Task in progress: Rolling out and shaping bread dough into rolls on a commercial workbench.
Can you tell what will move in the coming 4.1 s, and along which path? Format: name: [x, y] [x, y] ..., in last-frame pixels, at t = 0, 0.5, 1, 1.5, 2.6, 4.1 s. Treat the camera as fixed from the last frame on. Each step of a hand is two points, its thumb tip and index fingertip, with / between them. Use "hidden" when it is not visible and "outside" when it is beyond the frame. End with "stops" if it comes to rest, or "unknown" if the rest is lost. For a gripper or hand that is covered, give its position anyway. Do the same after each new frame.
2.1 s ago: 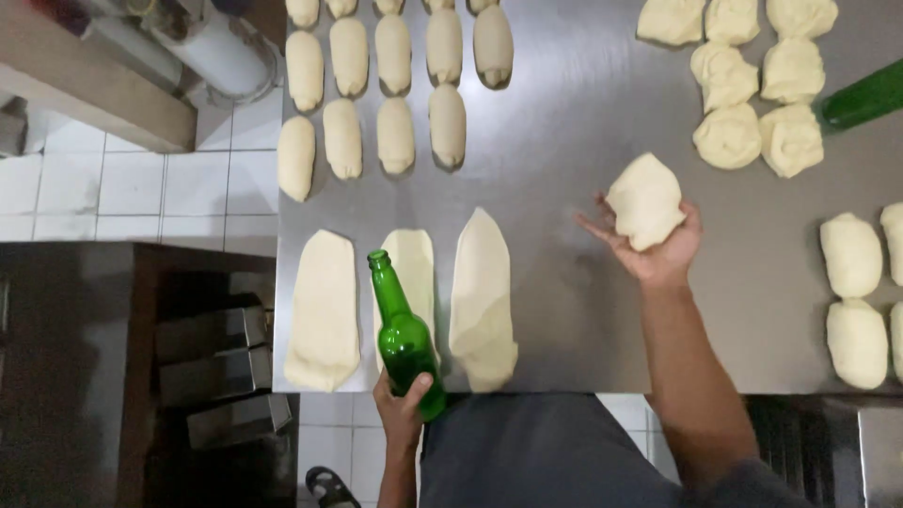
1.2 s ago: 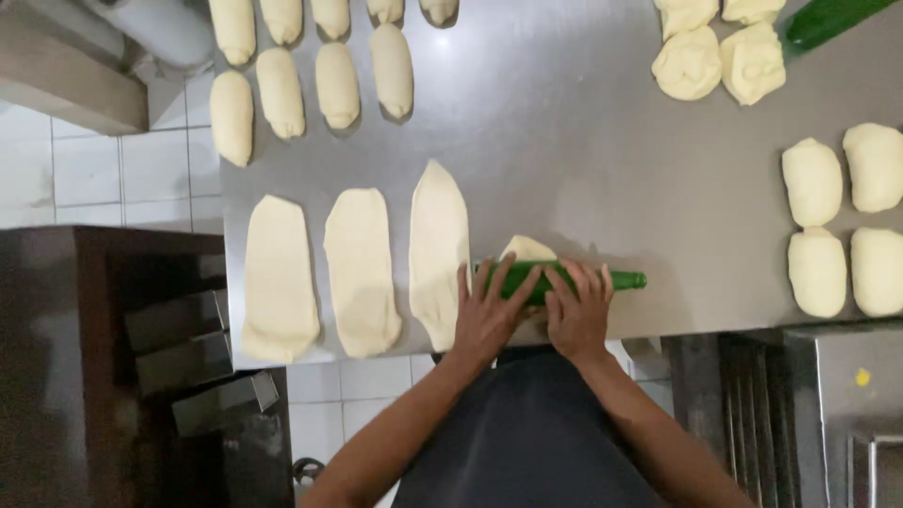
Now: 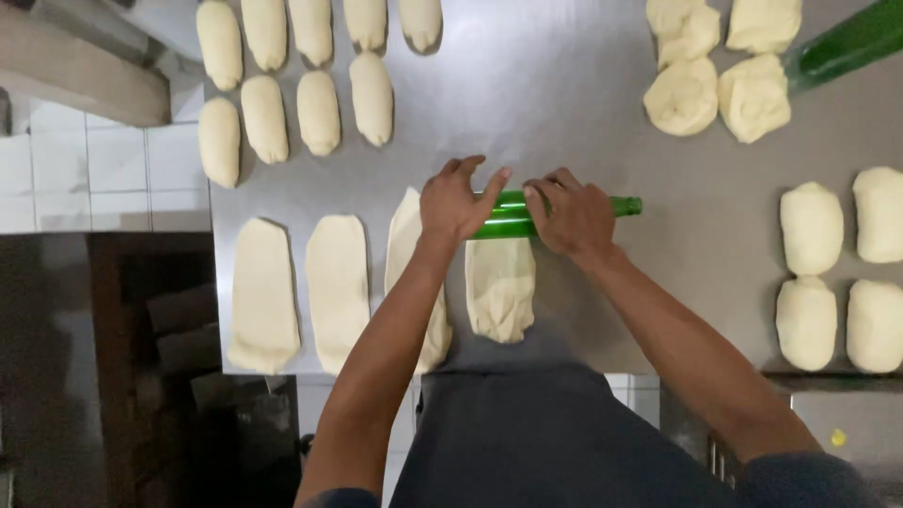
green glass bottle: [540, 213] [531, 356] [530, 220] [523, 162] [396, 376] [626, 207]
oval dough piece: [681, 97] [681, 97] [681, 97] [681, 97] [662, 281] [605, 244]
left hand: [506, 189]/[479, 169] [505, 382]/[492, 349] [495, 206]/[486, 201] [494, 170]/[475, 143] [392, 403]/[406, 381] [598, 231]/[588, 199]
right hand: [528, 198]/[531, 194] [521, 383]/[526, 332] [520, 213]/[529, 207] [508, 146]/[506, 145] [721, 260]/[651, 230] [623, 212]/[619, 200]

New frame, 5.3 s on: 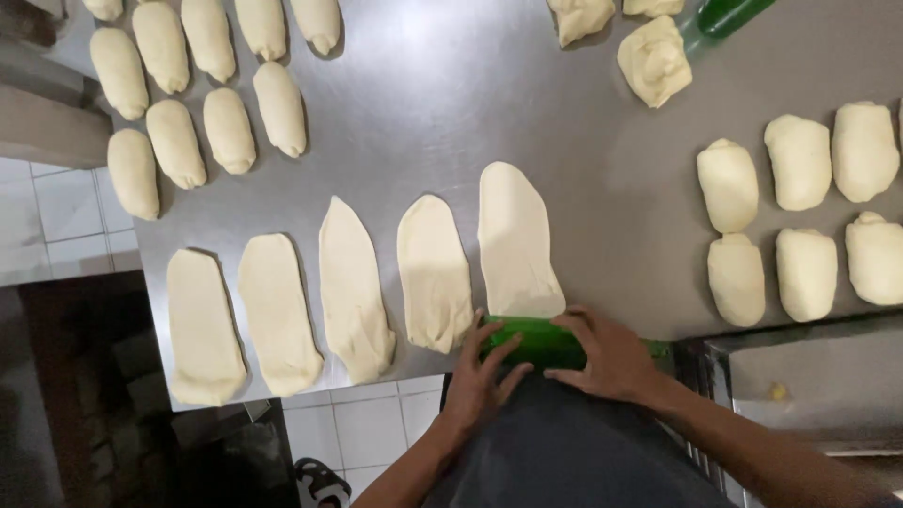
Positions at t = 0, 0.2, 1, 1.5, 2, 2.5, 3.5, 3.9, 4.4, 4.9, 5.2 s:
green glass bottle: [557, 343] [551, 207] [435, 207] [418, 154] [668, 210] [698, 212] stops
oval dough piece: [516, 251] [523, 246] [502, 239] [502, 239] [502, 239] [516, 236] [506, 231] [501, 240] [502, 196] [504, 157] [491, 128]
left hand: [527, 362]/[518, 329] [533, 246]/[517, 203] [415, 255]/[403, 209] [417, 196]/[394, 158] [553, 322]/[548, 258] [523, 319]/[529, 292] [528, 301]/[510, 269] [523, 291]/[502, 258] [485, 206]/[479, 184] [481, 156]/[481, 138] [484, 125]/[484, 116]
right hand: [549, 370]/[553, 312] [541, 239]/[547, 196] [429, 247]/[418, 202] [412, 147]/[420, 130] [610, 215]/[706, 204] [546, 329]/[549, 297] [531, 287]/[530, 261] [537, 274]/[535, 250] [545, 187]/[538, 172] [544, 140]/[529, 128] [520, 116]/[506, 112]

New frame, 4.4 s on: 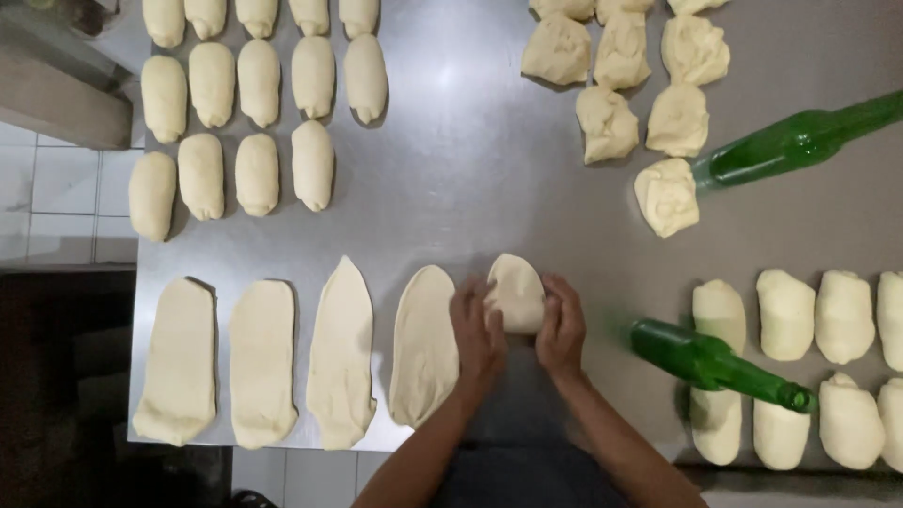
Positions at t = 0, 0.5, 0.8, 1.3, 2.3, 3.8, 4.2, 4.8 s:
dough piece with rounded tip: [423, 344] [423, 344] [423, 344] [423, 344] [423, 344] [408, 312] [402, 304] [426, 301]
oval dough piece: [515, 295] [523, 260] [515, 231] [486, 254] [373, 159] [333, 156] stops
left hand: [495, 295]/[491, 271] [498, 246]/[501, 228] [507, 218]/[508, 209] [471, 234]/[463, 215] [321, 364]/[331, 354] [421, 369]/[410, 329] [408, 347]/[402, 318] [416, 323]/[409, 303]
right hand: [554, 287]/[549, 268] [560, 243]/[546, 225] [541, 214]/[527, 205] [498, 239]/[493, 214] [383, 152]/[410, 110] [412, 359]/[416, 330] [417, 347]/[416, 322] [447, 310]/[453, 293]

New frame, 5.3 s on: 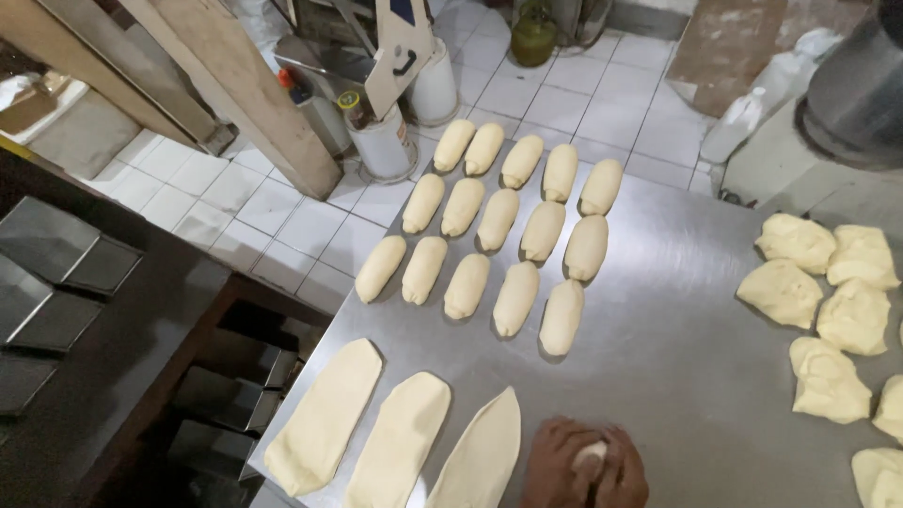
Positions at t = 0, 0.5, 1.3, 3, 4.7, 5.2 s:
dough piece with rounded tip: [588, 457] [580, 435] [668, 181] [636, 212] stops
dough piece with pointed tip: [480, 456] [480, 456] [480, 456] [484, 466] [506, 454] [513, 459]
left hand: [586, 450]/[588, 434] [582, 449]/[563, 404] [566, 454]/[568, 445] [499, 506]/[504, 479] [514, 486]/[509, 476] [503, 481]/[503, 466]
right hand: [620, 448]/[615, 436] [578, 464]/[571, 408] [663, 197]/[688, 175] unknown

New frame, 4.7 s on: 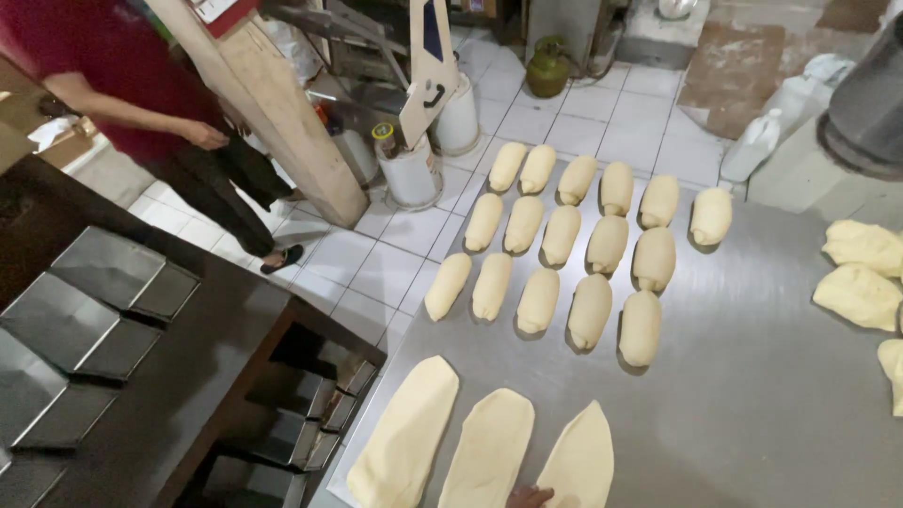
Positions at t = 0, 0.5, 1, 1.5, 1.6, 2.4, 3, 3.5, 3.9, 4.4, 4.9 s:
dough piece with pointed tip: [578, 463] [588, 470] [588, 472] [581, 431] [588, 433] [598, 425] [608, 428] [586, 401] [745, 263] [703, 287] [703, 287]
oblong dough piece: [487, 453] [487, 453] [487, 453] [487, 453] [487, 453] [487, 453] [487, 453] [487, 453] [487, 453] [487, 453] [512, 456]
left hand: [581, 497]/[576, 486] [571, 491]/[570, 476] [576, 466]/[576, 455] [573, 423]/[576, 408] [575, 412]/[578, 400] [606, 409]/[605, 397] [597, 401]/[598, 397] [589, 408]/[568, 370] [600, 421]/[585, 381] [589, 434]/[581, 403] outside

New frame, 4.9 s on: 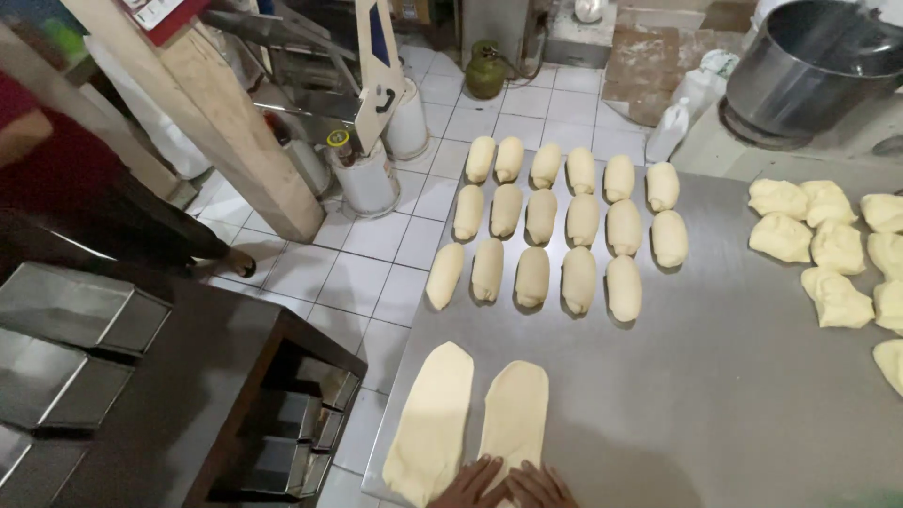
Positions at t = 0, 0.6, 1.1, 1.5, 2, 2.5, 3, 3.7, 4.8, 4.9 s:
oblong dough piece: [514, 423] [516, 414] [503, 413] [506, 398] [515, 369] [505, 352] [485, 358] [649, 291] [656, 315] [656, 315]
broad oblong dough piece: [429, 423] [429, 423] [429, 423] [429, 423] [429, 423] [429, 423] [429, 423] [429, 423] [439, 406] [440, 408]
left hand: [494, 498]/[504, 476] [520, 488]/[509, 455] [510, 448]/[500, 409] [492, 406]/[494, 388] [498, 355]/[502, 346] [501, 339]/[499, 328] [468, 356]/[468, 343] [413, 468]/[412, 444] [426, 488]/[428, 442] [435, 467]/[432, 442]
right hand: [523, 494]/[519, 469] [520, 474]/[523, 457] [513, 443]/[523, 418] [531, 411]/[529, 398] [542, 350]/[535, 343] [527, 344]/[520, 337] [493, 381]/[478, 343] [634, 297]/[667, 288] [422, 479]/[431, 448] [430, 465]/[438, 442]

